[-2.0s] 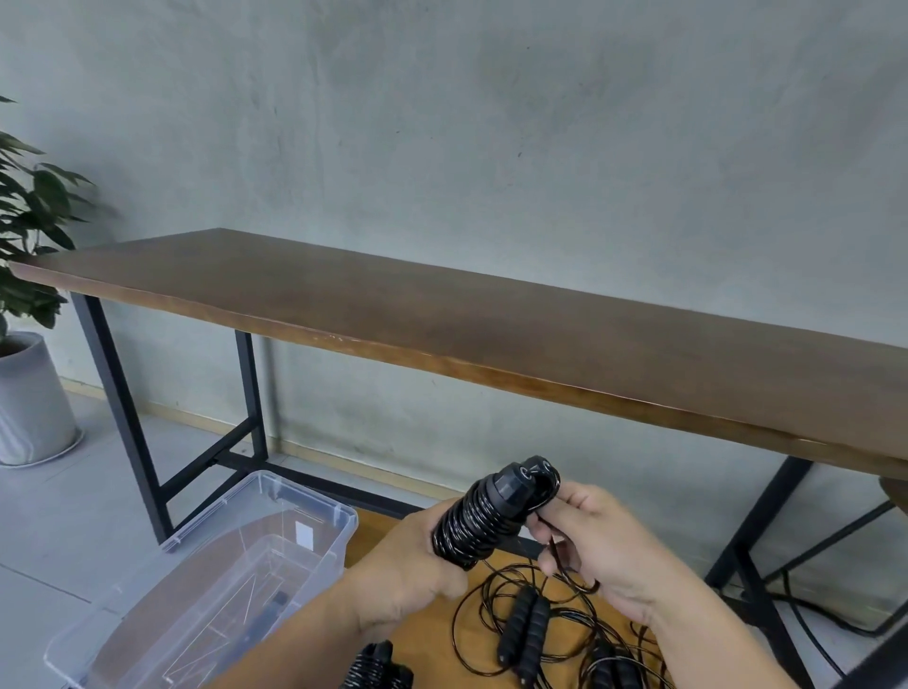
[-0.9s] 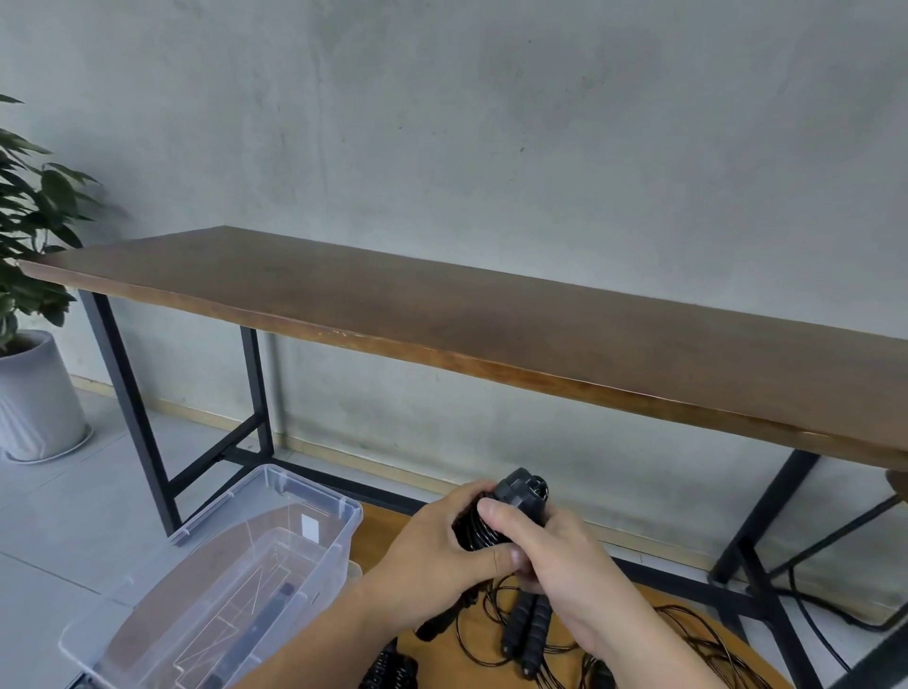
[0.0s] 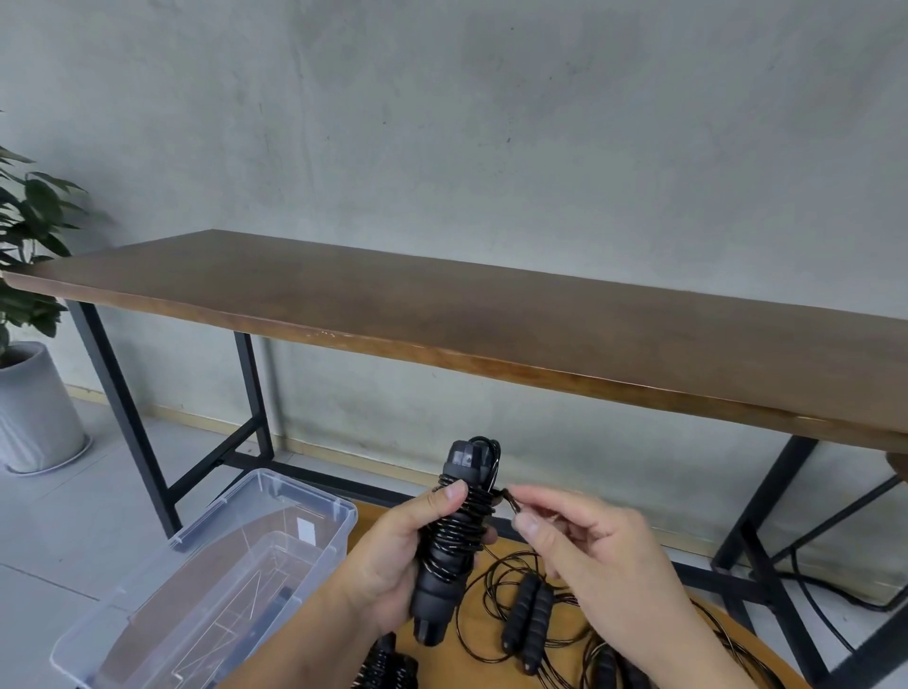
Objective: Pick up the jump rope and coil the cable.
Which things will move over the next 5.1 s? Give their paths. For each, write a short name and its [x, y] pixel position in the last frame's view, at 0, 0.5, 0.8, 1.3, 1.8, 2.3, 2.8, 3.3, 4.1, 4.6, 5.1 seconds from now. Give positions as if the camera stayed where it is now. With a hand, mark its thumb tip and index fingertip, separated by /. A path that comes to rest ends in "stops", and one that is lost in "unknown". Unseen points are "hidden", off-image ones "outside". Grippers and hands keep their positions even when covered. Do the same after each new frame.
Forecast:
black jump rope with foam handles: [454, 537] [468, 545] [464, 543] [470, 540] [468, 535] [480, 549] [490, 559] [488, 560] [465, 547] [449, 533] [444, 636]
left hand: [479, 501]/[497, 509] [502, 525]/[504, 495] [506, 529]/[502, 485] [509, 525]/[504, 486] [506, 517]/[505, 477] [515, 538]/[521, 502] [525, 543]/[529, 506] [520, 547]/[528, 514] [494, 517]/[497, 514] [478, 476]/[462, 475] [439, 588]/[450, 577]
right hand: [521, 512]/[507, 490] [526, 473]/[523, 468] [512, 474]/[515, 465] [524, 489]/[515, 479] [516, 472]/[518, 466] [524, 490]/[530, 467] [538, 496]/[528, 497] [527, 471]/[513, 484] [538, 539]/[544, 527] [477, 487]/[487, 468] [460, 610]/[463, 586]

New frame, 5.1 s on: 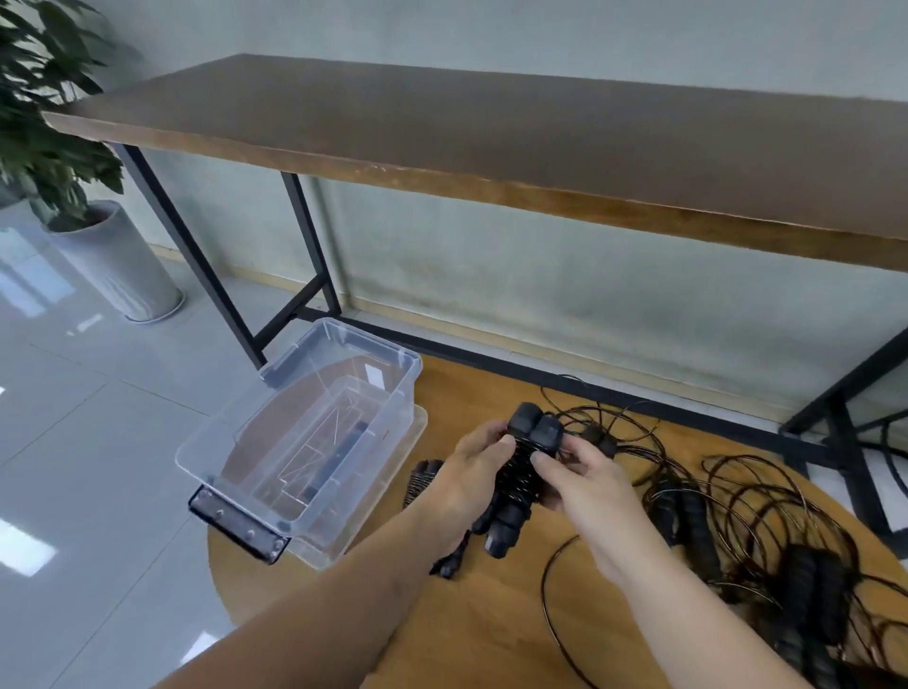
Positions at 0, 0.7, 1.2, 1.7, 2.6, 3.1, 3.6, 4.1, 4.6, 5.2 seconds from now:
black jump rope with foam handles: [518, 477] [502, 545] [496, 521] [484, 525] [498, 549] stops
black jump rope with foam handles: [372, 582] [372, 582] [372, 582] [372, 582] [357, 589] [493, 510] [486, 507] [471, 501] stops
black jump rope with foam handles: [596, 443] [596, 443] [596, 443] [596, 443] [596, 443] [596, 443] [596, 443] [596, 443] [593, 461] [605, 418]
left hand: [511, 434]/[522, 424] [491, 526]/[482, 512] [504, 536]/[490, 513] [429, 523]/[434, 510] [327, 587]/[341, 577] [471, 507]/[474, 497] [477, 527]/[478, 518] [538, 460]/[548, 457] [579, 456]/[572, 456] [592, 402]/[603, 391]
right hand: [532, 455]/[536, 433] [499, 553]/[508, 537] [498, 533]/[513, 525] [487, 528]/[490, 515] [365, 595]/[359, 584] [500, 519]/[491, 521] [491, 514]/[496, 518] [564, 456]/[556, 455] [597, 458]/[599, 469] [607, 421]/[606, 422]

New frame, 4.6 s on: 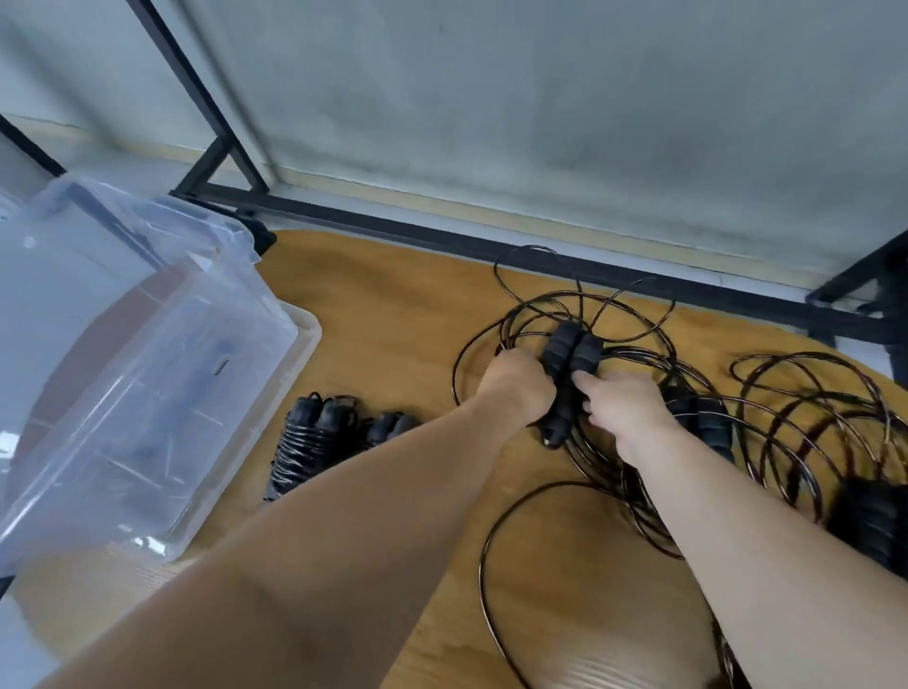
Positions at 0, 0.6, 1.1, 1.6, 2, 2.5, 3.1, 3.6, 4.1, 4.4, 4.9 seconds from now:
black jump rope with foam handles: [566, 376] [558, 337] hidden hidden hidden hidden hidden hidden hidden hidden hidden
left hand: [543, 373]/[535, 370] [518, 300]/[557, 264] unknown
right hand: [572, 372]/[576, 386] [563, 346]/[561, 345] unknown

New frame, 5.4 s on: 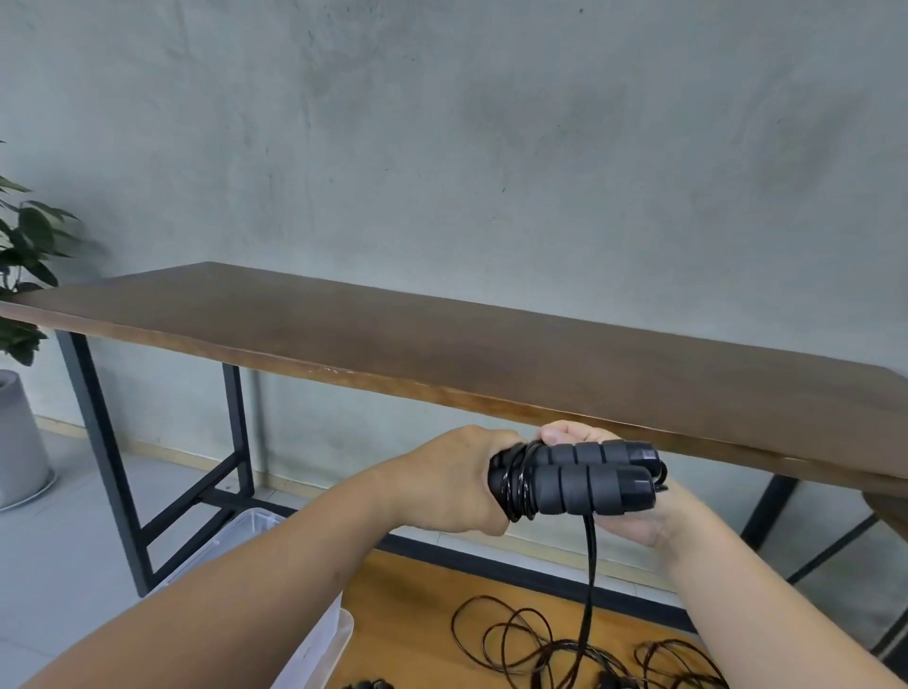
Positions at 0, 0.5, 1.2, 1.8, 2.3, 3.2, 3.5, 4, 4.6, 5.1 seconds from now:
black jump rope with foam handles: [556, 479] [548, 448] [577, 537] [655, 571] [665, 526] [648, 496] [641, 507] [650, 553] [606, 508] [553, 459]
left hand: [499, 520]/[515, 486] [513, 494]/[541, 457] [538, 535]/[546, 502] [596, 573]/[633, 545] [622, 567]/[652, 511] [603, 522]/[621, 450] [588, 516]/[608, 456] [582, 541]/[617, 515] [563, 556]/[607, 496] [512, 496]/[563, 443]
right hand: [568, 458]/[552, 445] [558, 488]/[532, 507] [587, 568]/[607, 599] [643, 540]/[641, 532] [658, 494]/[652, 496] [661, 545]/[675, 595] [672, 553]/[689, 583] [647, 526]/[661, 517] [591, 459]/[604, 474] [581, 473]/[557, 502]

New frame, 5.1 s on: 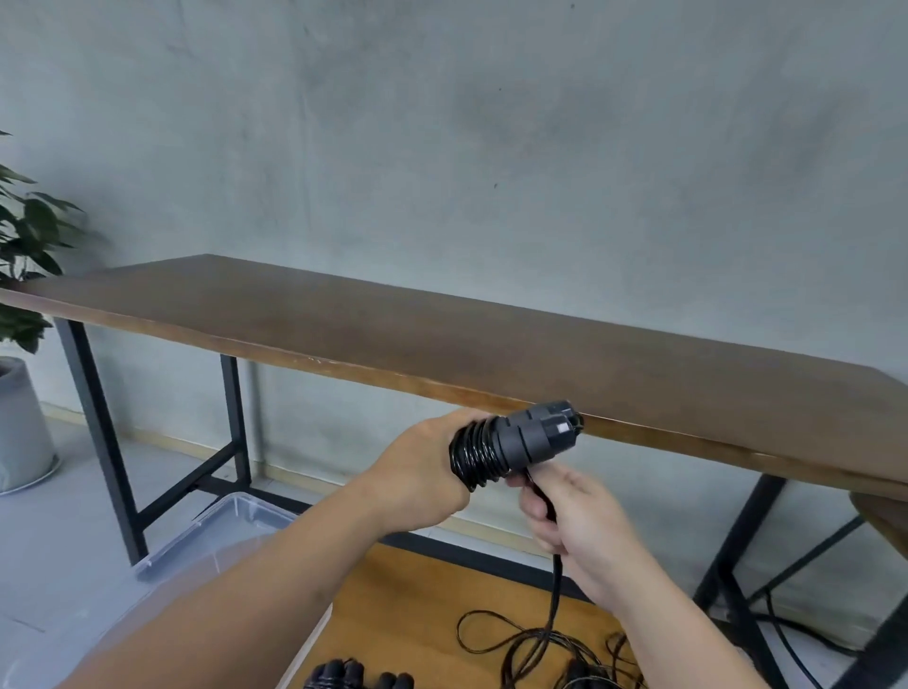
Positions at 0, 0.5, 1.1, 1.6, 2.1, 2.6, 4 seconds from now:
black jump rope with foam handles: [501, 445] [483, 460] [474, 507] [489, 540] [492, 505] [469, 453] [481, 508]
left hand: [459, 479]/[508, 428] [444, 481]/[474, 418] [437, 504]/[486, 457] [449, 534]/[509, 510] [435, 544]/[502, 499] [420, 506]/[478, 454] [438, 515]/[500, 473]
right hand: [528, 459]/[504, 486] [482, 498]/[475, 533] [472, 503]/[488, 518] [497, 512]/[521, 503] [493, 457]/[500, 476] [506, 457]/[481, 484] [491, 480]/[500, 484]

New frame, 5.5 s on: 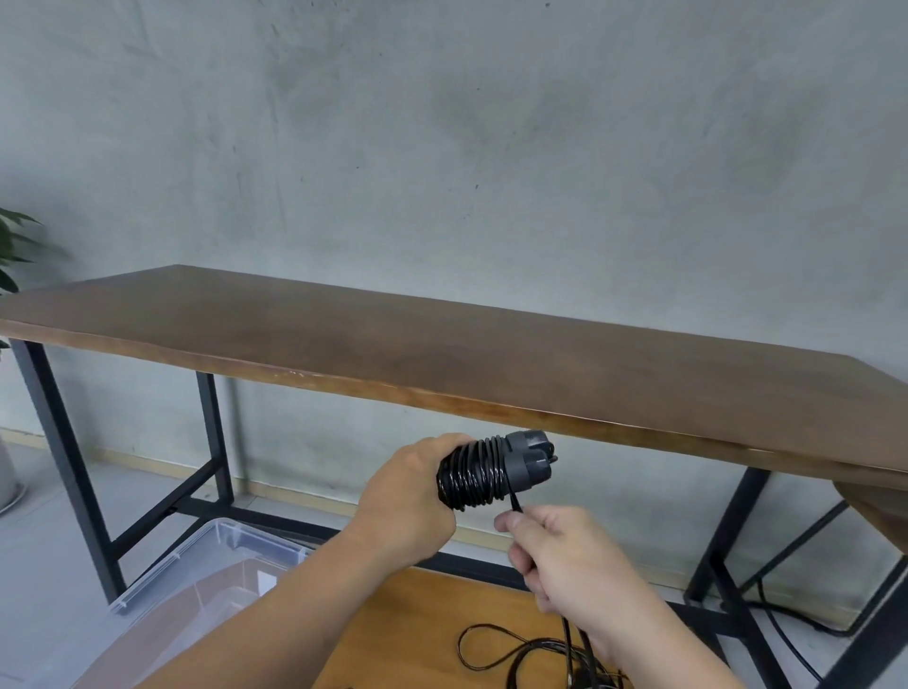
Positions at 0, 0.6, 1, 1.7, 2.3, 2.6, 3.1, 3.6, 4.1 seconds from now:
black jump rope with foam handles: [481, 472] [484, 513] [495, 555] [485, 484] [491, 531] [484, 541] [466, 524] [484, 533] [496, 530]
left hand: [440, 492]/[483, 437] [433, 504]/[497, 467] [441, 569]/[516, 543] [465, 578]/[503, 514] [536, 516]/[514, 438] [534, 515]/[528, 471] [494, 475]/[500, 487] [533, 496]/[535, 467] [539, 492]/[540, 470]
right hand: [508, 512]/[492, 545] [516, 524]/[526, 536] [521, 523]/[535, 519] [532, 475]/[514, 477] [498, 476]/[493, 487] [494, 478]/[487, 488] [555, 480]/[551, 467] [545, 453]/[538, 446] [559, 464]/[554, 440]

